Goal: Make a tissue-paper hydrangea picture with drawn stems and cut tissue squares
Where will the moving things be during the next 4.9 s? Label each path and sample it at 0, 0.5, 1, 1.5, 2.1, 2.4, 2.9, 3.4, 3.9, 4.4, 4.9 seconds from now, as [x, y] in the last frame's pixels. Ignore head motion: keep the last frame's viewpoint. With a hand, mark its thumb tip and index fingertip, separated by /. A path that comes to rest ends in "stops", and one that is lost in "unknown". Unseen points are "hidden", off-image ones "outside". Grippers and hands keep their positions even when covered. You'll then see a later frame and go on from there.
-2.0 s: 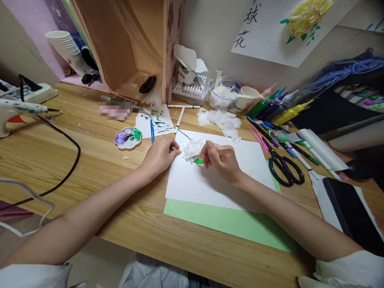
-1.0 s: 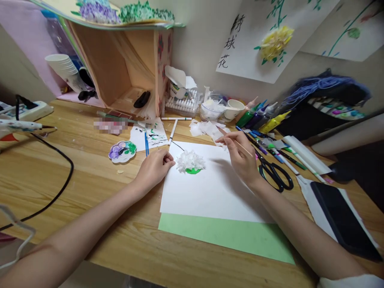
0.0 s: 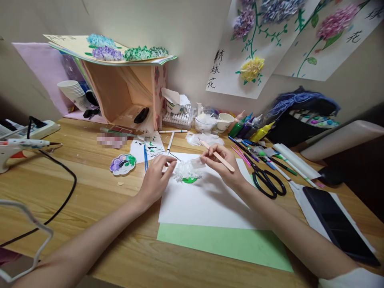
pointed flat wooden stick: [218, 157] [218, 188] [206, 193] [201, 183] [207, 179] [202, 185] [190, 169] [217, 161] [229, 164] stops
small white tissue square: [197, 164] [191, 192] [187, 185] [187, 181] [186, 180] [185, 180] hidden hidden hidden hidden hidden
left hand: [175, 162]/[177, 163] [187, 187]/[185, 190] [182, 177]/[179, 180] [172, 172]/[172, 173] [172, 172]/[172, 173] [172, 172]/[171, 173] [172, 172]/[171, 174] [171, 172]/[171, 174] [188, 144]/[185, 144] [192, 136]/[191, 138] [192, 130]/[193, 132]
right hand: [202, 159]/[210, 156] [221, 181]/[203, 187] [203, 188]/[194, 196] [195, 177]/[192, 190] [197, 168]/[198, 188] [191, 179]/[193, 193] [180, 159]/[187, 180] [210, 149]/[205, 166] [230, 154]/[221, 161] stops

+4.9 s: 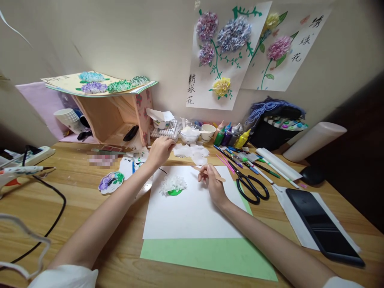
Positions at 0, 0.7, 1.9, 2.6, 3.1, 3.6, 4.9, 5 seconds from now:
pointed flat wooden stick: [208, 174] [198, 208] [200, 211] [196, 198] [187, 176] [190, 182] [197, 189] [196, 188]
small white tissue square: [176, 146] [173, 199] [180, 190] [181, 191] [178, 190] [180, 191] stops
left hand: [174, 145]/[176, 146] [170, 197]/[170, 193] [178, 195]/[179, 190] [159, 179]/[159, 176] [159, 180]/[158, 179] [159, 180]/[159, 181] [178, 189]/[176, 191] [178, 188]/[176, 191]
right hand: [209, 165]/[202, 172] [196, 206]/[187, 210] [196, 210]/[193, 214] [190, 192]/[189, 200] [181, 167]/[186, 181] [183, 175]/[187, 188] [192, 181]/[192, 193] [191, 180]/[191, 193]

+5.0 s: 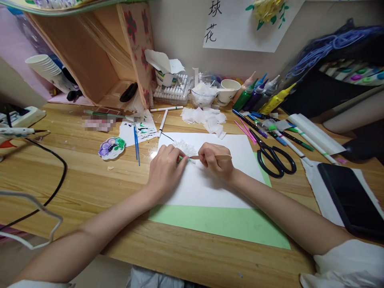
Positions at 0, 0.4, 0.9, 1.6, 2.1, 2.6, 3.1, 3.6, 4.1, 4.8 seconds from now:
pointed flat wooden stick: [211, 158] [204, 150] [208, 148] [200, 138] [213, 141] [217, 127] [218, 126] [220, 127] [212, 126] [208, 127]
left hand: [186, 157]/[183, 160] [170, 145]/[169, 147] [165, 147]/[163, 150] stops
right hand: [205, 148]/[203, 163] [196, 139]/[197, 155] [202, 136]/[202, 154] [195, 127]/[195, 149] [209, 127]/[204, 146] [212, 129]/[210, 130] [214, 128]/[214, 126] [216, 127]/[213, 127] [208, 133]/[204, 127] [205, 129]/[203, 129]

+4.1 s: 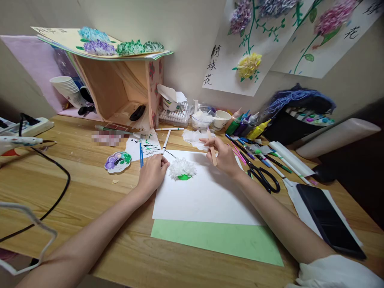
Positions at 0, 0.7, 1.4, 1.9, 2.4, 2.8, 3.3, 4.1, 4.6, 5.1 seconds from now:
pointed flat wooden stick: [212, 147] [207, 148] [206, 175] [204, 186] [206, 195] [203, 192] [190, 170] [191, 168] [179, 169] [220, 156]
small white tissue square: hidden [204, 148] [193, 177] [188, 186] [183, 182] [183, 181] [179, 174] [178, 175] hidden hidden
left hand: [168, 163]/[167, 166] [167, 163]/[167, 166] [187, 178]/[183, 173] [184, 186]/[180, 189] [178, 180]/[174, 184] [177, 177]/[173, 180] [168, 174]/[166, 174] stops
right hand: [208, 153]/[206, 148] [205, 150]/[203, 149] [199, 178]/[200, 182] [198, 190]/[196, 191] [202, 193]/[194, 198] [195, 189]/[190, 193] [180, 164]/[185, 180] [179, 161]/[186, 177] [167, 165]/[177, 178] [206, 154]/[205, 156]

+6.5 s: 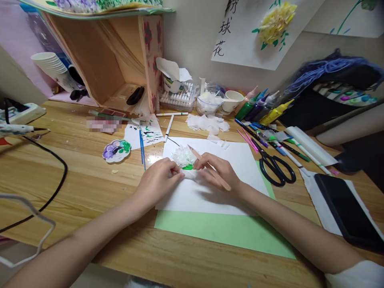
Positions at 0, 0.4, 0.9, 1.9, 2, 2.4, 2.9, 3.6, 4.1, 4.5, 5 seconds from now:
pointed flat wooden stick: [209, 168] [210, 182] [205, 174] [198, 164] [194, 163] [187, 152] [194, 160] [246, 143] [234, 139] [228, 137] [222, 135]
small white tissue square: [189, 174] [185, 172] [186, 168] [182, 169] [179, 169] [178, 169] [180, 170] hidden hidden hidden hidden
left hand: [183, 173]/[178, 177] [182, 169]/[176, 175] [176, 179]/[167, 170] [176, 179]/[167, 170] [176, 180]/[167, 170] [176, 179]/[167, 170] [176, 180]/[167, 170] [174, 178]/[167, 170] [185, 151]/[188, 142] [187, 162]/[192, 153] [185, 155]/[191, 151]
right hand: [201, 171]/[199, 172] [204, 178]/[197, 187] [197, 168]/[195, 180] [184, 155]/[191, 174] [181, 152]/[189, 172] [177, 141]/[187, 165] [181, 149]/[190, 171] [251, 131]/[229, 144] unknown

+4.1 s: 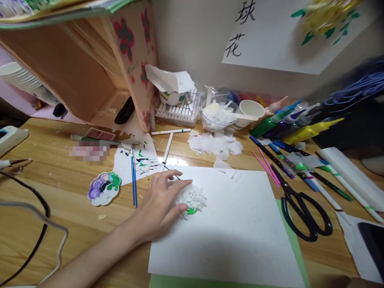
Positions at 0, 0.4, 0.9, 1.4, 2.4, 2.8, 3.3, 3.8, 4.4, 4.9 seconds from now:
pointed flat wooden stick: [255, 208] [243, 191] [234, 177] [235, 177] [225, 232] [246, 259] [227, 246] [210, 221] [221, 236] [213, 223]
small white tissue square: [227, 170] [227, 170] [222, 165] [217, 159] [195, 210] [192, 210] [193, 204] [191, 202] stops
left hand: [184, 203]/[189, 182] [187, 215]/[194, 194] [184, 207]/[192, 193] [173, 186]/[175, 179] [193, 232]/[190, 230] [188, 223]/[184, 225] [178, 206]/[177, 208] [165, 192]/[166, 192] stops

